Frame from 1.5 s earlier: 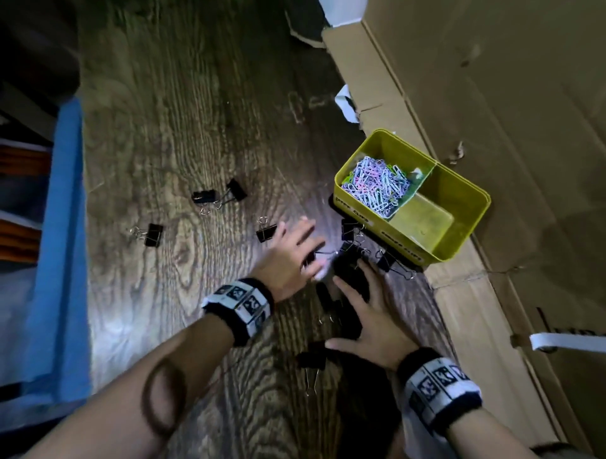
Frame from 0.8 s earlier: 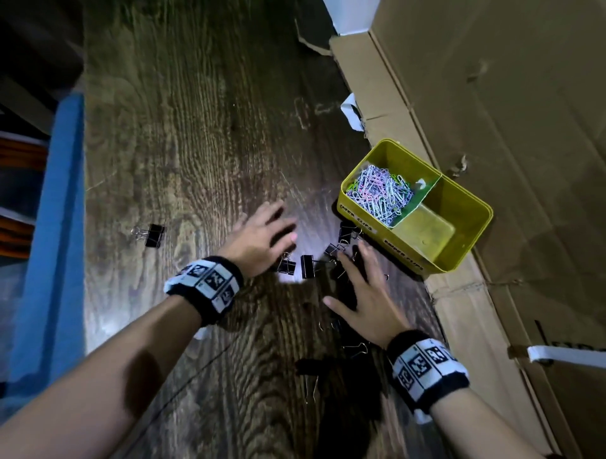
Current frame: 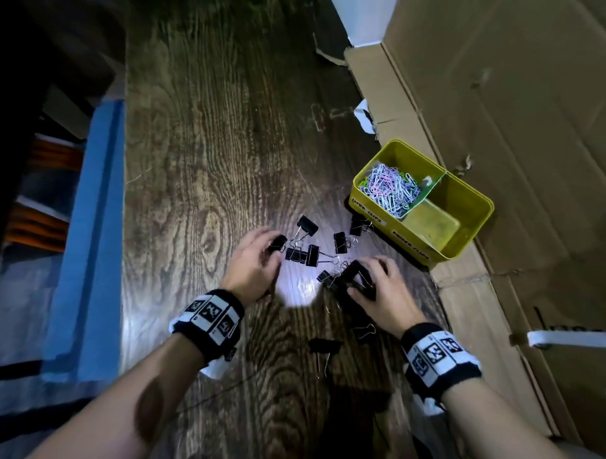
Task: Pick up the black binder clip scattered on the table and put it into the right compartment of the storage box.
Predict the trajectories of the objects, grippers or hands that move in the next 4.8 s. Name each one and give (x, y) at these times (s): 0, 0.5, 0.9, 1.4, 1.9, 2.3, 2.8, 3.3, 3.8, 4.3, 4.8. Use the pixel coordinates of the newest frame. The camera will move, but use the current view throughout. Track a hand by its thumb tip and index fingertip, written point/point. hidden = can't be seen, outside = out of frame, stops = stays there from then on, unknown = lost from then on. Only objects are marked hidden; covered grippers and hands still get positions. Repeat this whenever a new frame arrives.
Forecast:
black binder clip: (247, 276) (287, 313) hidden hidden hidden hidden hidden hidden hidden hidden hidden
black binder clip: (312, 256) (312, 256) (312, 256) (312, 256) (312, 256) (312, 256) (312, 256) (312, 256) (316, 252) (338, 246) (437, 211)
black binder clip: (324, 346) (324, 346) (324, 346) (326, 349) (389, 226) (441, 241) (437, 244) (434, 247) (434, 247) (434, 247) hidden
pair of black binder clips: (358, 279) (360, 333) (378, 320) (383, 302) (427, 299) (514, 187) (421, 216) (435, 225) stops
bunch of black binder clips: (333, 281) (333, 281) (333, 281) (333, 281) (333, 281) (333, 281) (333, 281) (339, 289) (357, 287) (378, 285) (459, 207)
left hand: (278, 250)/(277, 226) (290, 325)/(299, 304) (295, 319)/(305, 325) (332, 358)/(328, 345) (402, 213)/(409, 211) (464, 224)/(458, 207) (325, 216)/(327, 214) (328, 298)/(335, 279) (314, 257)/(324, 234) (347, 261)/(344, 241) (459, 190)/(461, 196)
right hand: (351, 289)/(357, 260) (354, 343)/(353, 316) (393, 326)/(380, 316) (370, 301)/(389, 297) (430, 277)/(432, 286) (515, 179)/(509, 183) (423, 216)/(418, 202) (334, 304)/(344, 277) (359, 298)/(339, 287) (378, 282)/(379, 277) (461, 204)/(463, 192)

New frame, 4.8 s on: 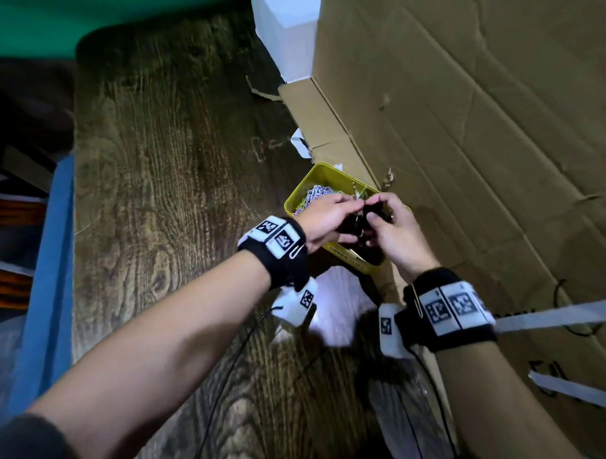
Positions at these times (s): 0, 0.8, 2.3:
black binder clip: (253, 253) (253, 253) (238, 269)
black binder clip: (286, 263) (285, 263) (301, 278)
bunch of black binder clips: (372, 218) (353, 237) (353, 237)
left hand: (364, 203)/(368, 208) (243, 243)/(233, 228) (238, 255)/(235, 254)
right hand: (371, 215)/(365, 205) (292, 258)/(274, 242) (293, 264)/(302, 256)

